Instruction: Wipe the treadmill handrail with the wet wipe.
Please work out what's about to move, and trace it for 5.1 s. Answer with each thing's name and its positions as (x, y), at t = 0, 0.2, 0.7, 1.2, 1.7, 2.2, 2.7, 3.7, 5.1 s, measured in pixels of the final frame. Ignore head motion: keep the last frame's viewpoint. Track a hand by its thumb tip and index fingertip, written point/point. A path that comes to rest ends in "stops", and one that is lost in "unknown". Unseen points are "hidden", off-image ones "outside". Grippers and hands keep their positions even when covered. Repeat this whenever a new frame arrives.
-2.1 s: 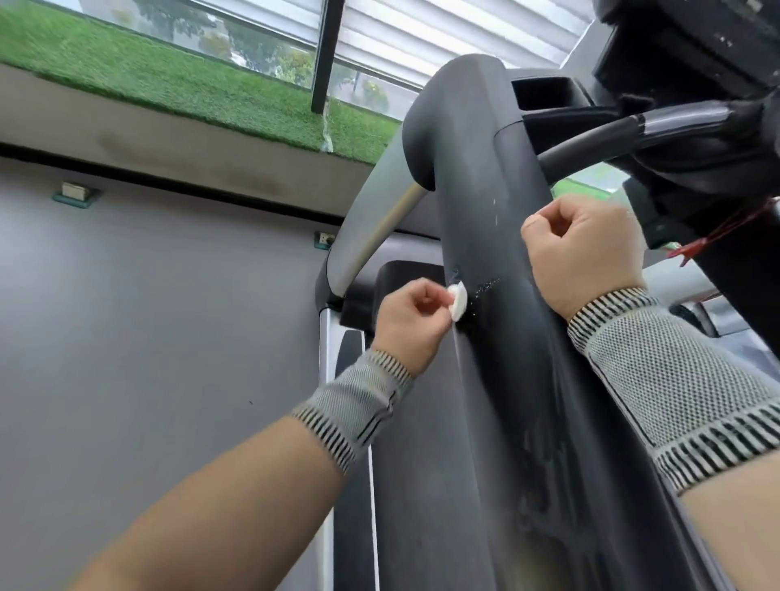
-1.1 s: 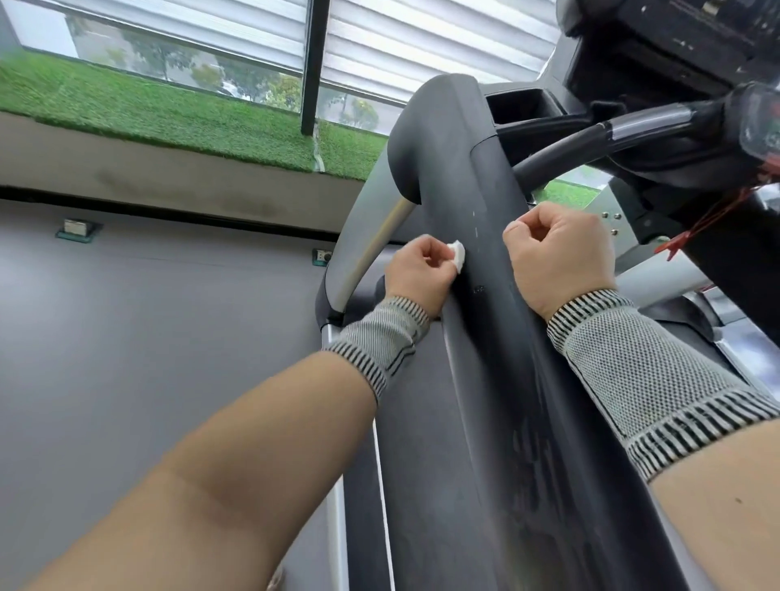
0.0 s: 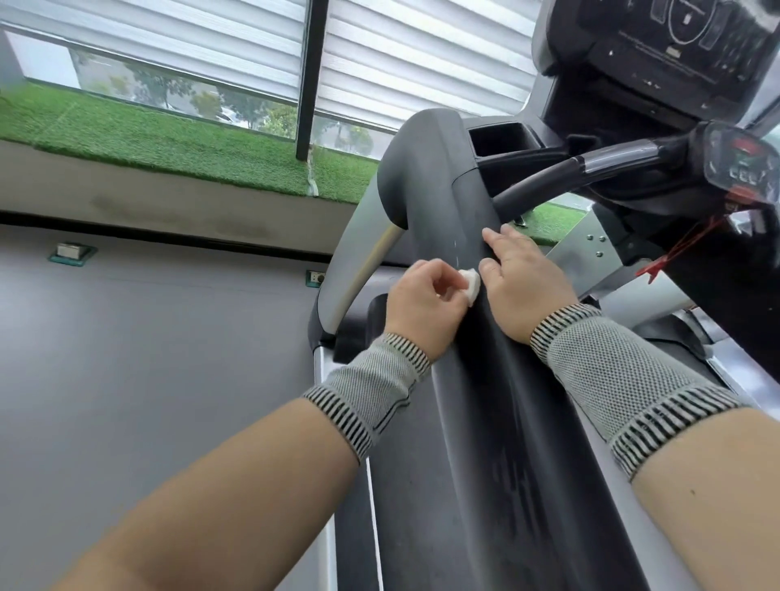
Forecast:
small white wet wipe: (470, 285) (450, 255) (467, 266) (469, 273) (441, 272) (447, 229) (435, 234) (421, 297) (423, 248)
left hand: (462, 284)/(464, 287) (448, 250)/(445, 260) (457, 269)/(461, 270) (454, 280)/(465, 276) (430, 280)/(436, 275) (442, 231)/(444, 232) (426, 241)/(433, 236) (420, 300)/(416, 300) (420, 251)/(419, 251)
right hand: (484, 253)/(487, 223) (487, 254)/(487, 225) (498, 251)/(488, 224) (494, 253)/(487, 225) (464, 252)/(474, 214) (475, 248)/(476, 206) (474, 248)/(477, 207) (457, 223)/(463, 191) (462, 220)/(464, 189)

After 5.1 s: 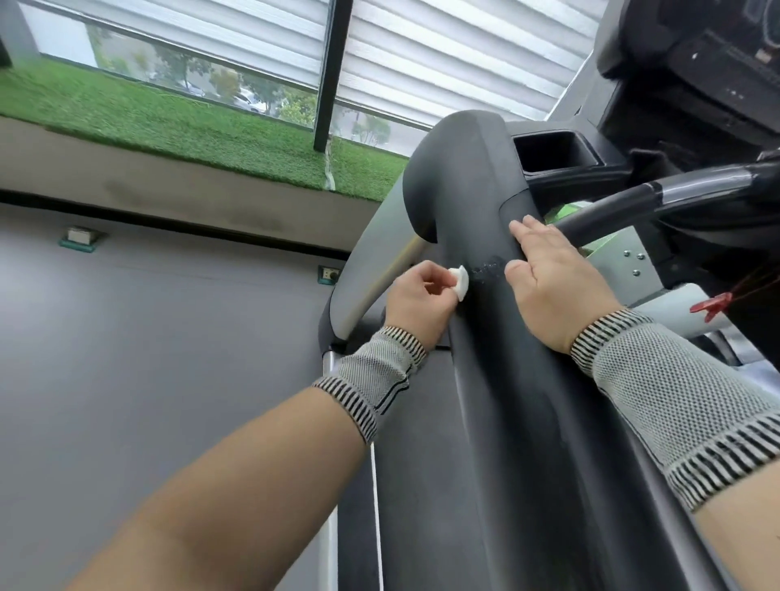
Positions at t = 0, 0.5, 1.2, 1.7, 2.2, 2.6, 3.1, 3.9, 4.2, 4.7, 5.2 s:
small white wet wipe: (459, 283) (467, 247) (480, 246) (477, 222) (478, 209) (477, 229) (459, 271) (440, 248) (445, 290) (437, 262) (441, 234)
left hand: (455, 284)/(456, 288) (469, 240)/(463, 251) (476, 247)/(472, 252) (477, 218)/(471, 228) (479, 206)/(474, 213) (475, 227)/(470, 231) (453, 277)/(452, 274) (441, 253)/(437, 250) (441, 297)/(438, 294) (435, 269)/(432, 262) (433, 243)/(433, 234)
right hand: (512, 257)/(514, 217) (521, 258)/(518, 216) (529, 243)/(529, 205) (527, 240)/(524, 202) (511, 226)/(515, 188) (502, 222)/(509, 184) (493, 216)/(499, 176) (487, 212)/(493, 176) (500, 193)/(506, 164) (494, 189)/(498, 159) (490, 186)/(498, 163)

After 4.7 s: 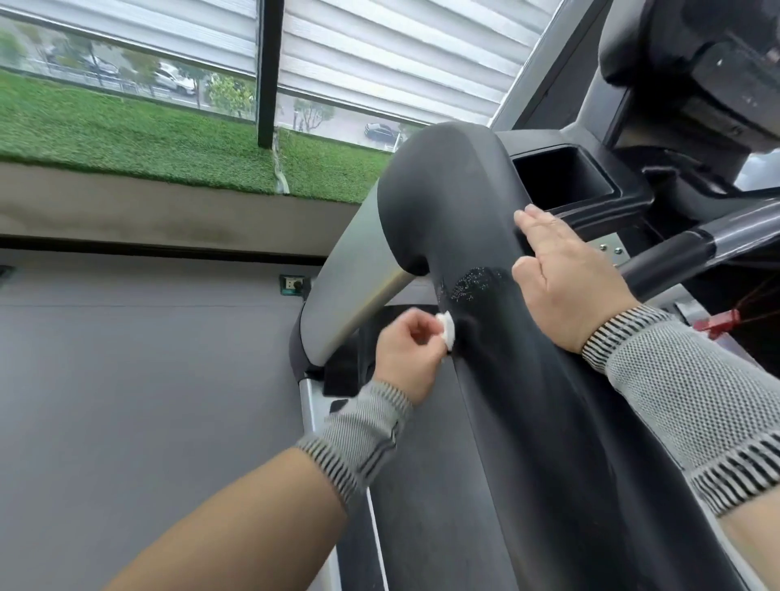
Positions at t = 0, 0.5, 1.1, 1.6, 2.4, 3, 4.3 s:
small white wet wipe: (446, 329) (445, 291) (461, 277) (470, 250) (514, 282) (492, 247) (447, 195)
left hand: (442, 335)/(442, 334) (435, 299)/(438, 296) (455, 280)/(455, 281) (467, 250)/(466, 257) (510, 281)/(508, 287) (485, 249)/(485, 252) (453, 188)/(447, 200)
right hand: (520, 250)/(516, 205) (515, 250)/(515, 209) (529, 248)/(524, 204) (536, 239)/(529, 198) (549, 232)/(537, 194) (516, 202)/(513, 163) (504, 196)/(499, 162)

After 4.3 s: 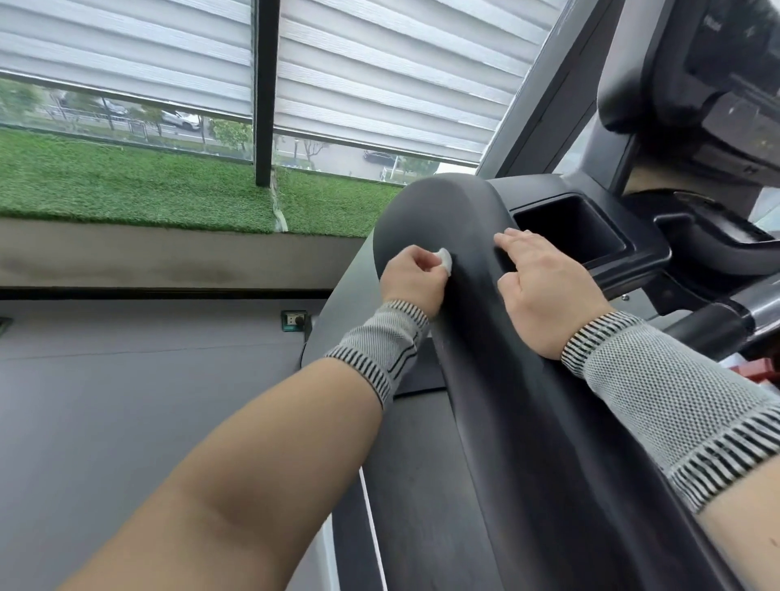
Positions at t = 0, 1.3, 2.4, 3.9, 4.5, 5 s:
small white wet wipe: (444, 260) (415, 313) (413, 275) (432, 216) (410, 222) (411, 205)
left hand: (450, 251)/(444, 266) (413, 320)/(411, 320) (411, 284)/(413, 280) (419, 230)/(429, 224) (400, 234)/(409, 229) (398, 214)/(406, 209)
right hand: (506, 267)/(497, 228) (485, 246)/(472, 210) (493, 239)/(479, 209) (494, 236)/(482, 208) (473, 215)/(465, 188) (474, 208)/(466, 184)

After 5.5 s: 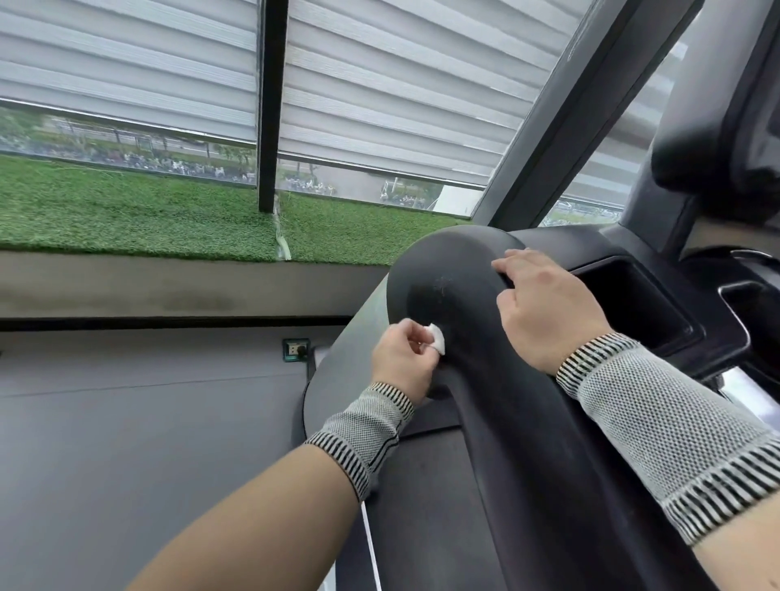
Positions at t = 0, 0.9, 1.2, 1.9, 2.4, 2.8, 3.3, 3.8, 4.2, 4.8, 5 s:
small white wet wipe: (436, 339) (426, 302) (439, 264) (461, 271) (485, 278) (454, 283) (415, 332) (414, 274) (440, 379) (443, 397) (405, 294)
left hand: (430, 346)/(432, 345) (437, 312)/(425, 306) (425, 272)/(432, 266) (445, 277)/(453, 277) (459, 279)/(473, 277) (435, 287)/(443, 286) (410, 334)/(415, 338) (411, 272)/(410, 279) (436, 377)/(437, 384) (439, 395)/(441, 401) (399, 298)/(406, 300)
right hand: (505, 282)/(493, 252) (502, 283)/(490, 259) (503, 282)/(491, 260) (504, 282)/(490, 260) (509, 282)/(492, 270) (509, 280)/(495, 258) stops

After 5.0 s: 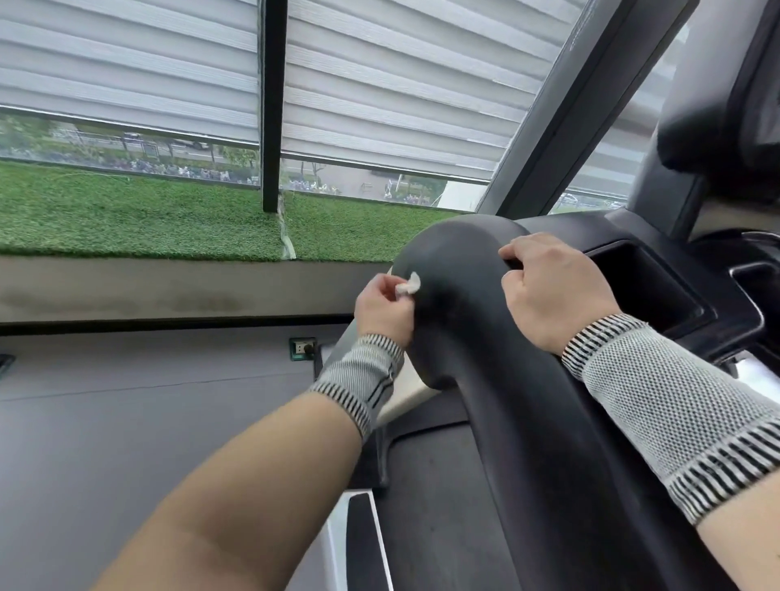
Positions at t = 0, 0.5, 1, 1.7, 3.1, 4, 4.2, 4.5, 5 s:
small white wet wipe: (409, 285) (450, 392) (462, 297) (436, 350) (446, 350) (430, 341) (437, 359) (447, 382) (422, 414)
left hand: (404, 290)/(411, 291) (450, 388)/(449, 394) (455, 295)/(459, 300) (437, 356)/(439, 359) (449, 343)/(448, 353) (434, 333)/(433, 347) (444, 350)/(440, 364) (451, 378)/(450, 388) (426, 413)/(427, 426)
right hand: (510, 267)/(500, 249) (509, 268)/(500, 252) (510, 265)/(500, 249) (511, 263)/(502, 251) (507, 264)/(502, 247) (508, 263)/(501, 250) (508, 262)/(501, 250) (509, 261)/(501, 248) (526, 315)/(497, 309)

